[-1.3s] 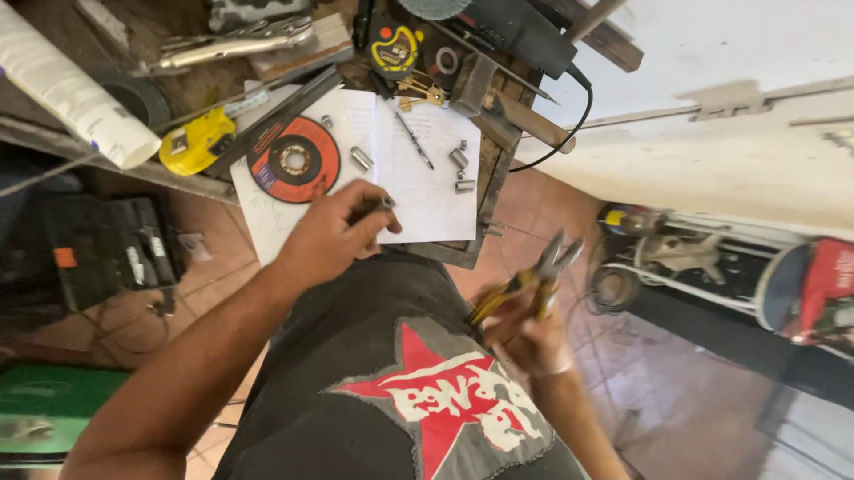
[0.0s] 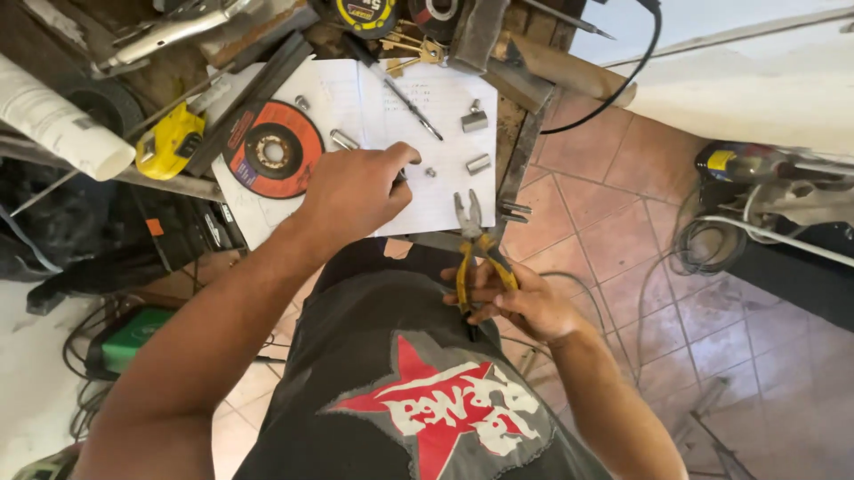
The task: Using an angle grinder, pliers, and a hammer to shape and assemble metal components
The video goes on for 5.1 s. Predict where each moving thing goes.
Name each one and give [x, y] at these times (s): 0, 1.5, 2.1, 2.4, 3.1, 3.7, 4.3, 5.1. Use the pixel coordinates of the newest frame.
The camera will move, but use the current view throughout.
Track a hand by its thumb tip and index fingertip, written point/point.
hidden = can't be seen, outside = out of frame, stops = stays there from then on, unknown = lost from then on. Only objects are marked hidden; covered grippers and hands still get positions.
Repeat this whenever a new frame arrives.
yellow-handled pliers: [476, 247] [421, 235] [442, 246] [491, 287] [519, 305] [498, 320] [463, 349] [393, 376]
steel cylinder with pin: [399, 177] [417, 199] [419, 184] [414, 234] [432, 275] [429, 284] [419, 297] [414, 294]
small metal plug: [430, 172] [430, 172] [455, 200] [455, 251] [417, 298] [402, 312] [376, 335] [349, 340]
left hand: [397, 181]/[402, 166] [414, 200]/[410, 192] [411, 209]/[412, 187] [403, 236]/[425, 221] [418, 284]/[438, 263] [422, 301]/[438, 274] [416, 309]/[431, 300] [408, 308]/[431, 295]
right hand: [491, 302]/[478, 282] [420, 297]/[416, 279] [440, 284]/[440, 276] [494, 330]/[498, 282] [548, 339]/[545, 300] [519, 364]/[517, 314] [505, 391]/[520, 384] [431, 410]/[472, 470]

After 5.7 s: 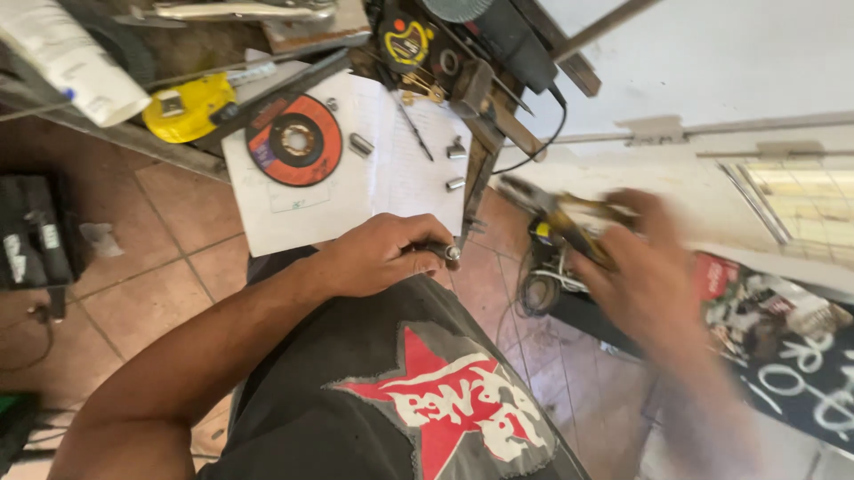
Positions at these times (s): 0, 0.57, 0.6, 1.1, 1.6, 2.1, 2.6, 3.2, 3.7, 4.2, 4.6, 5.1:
yellow-handled pliers: [558, 213] [421, 119] stops
wooden-handled hammer: [496, 112] [485, 96] [483, 97] [528, 199] [505, 261] [547, 246] [524, 256] [518, 240] [487, 101] [444, 88] stops
steel cylinder with pin: [439, 249] [447, 230] [450, 233] [460, 262] [459, 265] [466, 268] [467, 271] [463, 268] [467, 286] [375, 214] [381, 192] [510, 278]
small metal plug: [452, 253] [458, 228] [462, 231] [467, 257] [471, 259] [476, 261] [476, 266] [471, 261] hidden hidden hidden hidden
steel sleeve: [362, 144] [362, 144] [362, 144] [362, 144] [362, 144] [362, 144] [362, 144] [362, 144] [362, 144] [362, 144] [412, 170] [544, 267]
left hand: [437, 258]/[453, 250] [456, 241]/[459, 224] [459, 242]/[461, 225] [467, 265]/[464, 252] [468, 262]/[464, 257] [474, 267]/[464, 264] [471, 267]/[469, 269] [470, 265]/[465, 264] [476, 291]/[464, 277] [385, 228]/[368, 219] [387, 206]/[371, 194] [512, 284]/[500, 267]
right hand: [566, 260]/[596, 252] [483, 122]/[498, 90] [482, 125]/[496, 93] [534, 227]/[539, 215] [514, 281]/[525, 266] [550, 268]/[546, 265] [521, 282]/[532, 269] [518, 272]/[524, 263] [493, 134]/[508, 104] [389, 119]/[387, 101] [423, 167]/[415, 150] [548, 258]/[543, 248]

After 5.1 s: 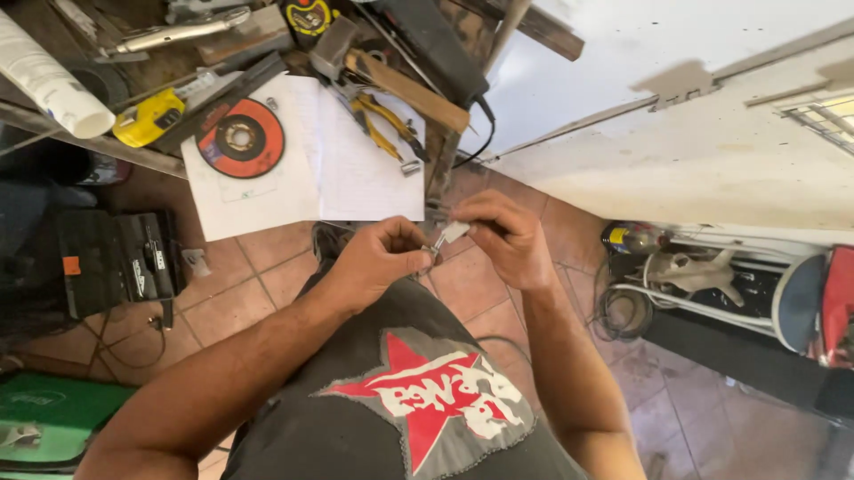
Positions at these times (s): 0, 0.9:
steel cylinder with pin: [434, 251] [413, 234]
steel sleeve: [454, 232] [428, 229]
left hand: [433, 256]/[426, 241] [420, 244]/[415, 217]
right hand: [464, 224]/[455, 212] [432, 237]/[424, 221]

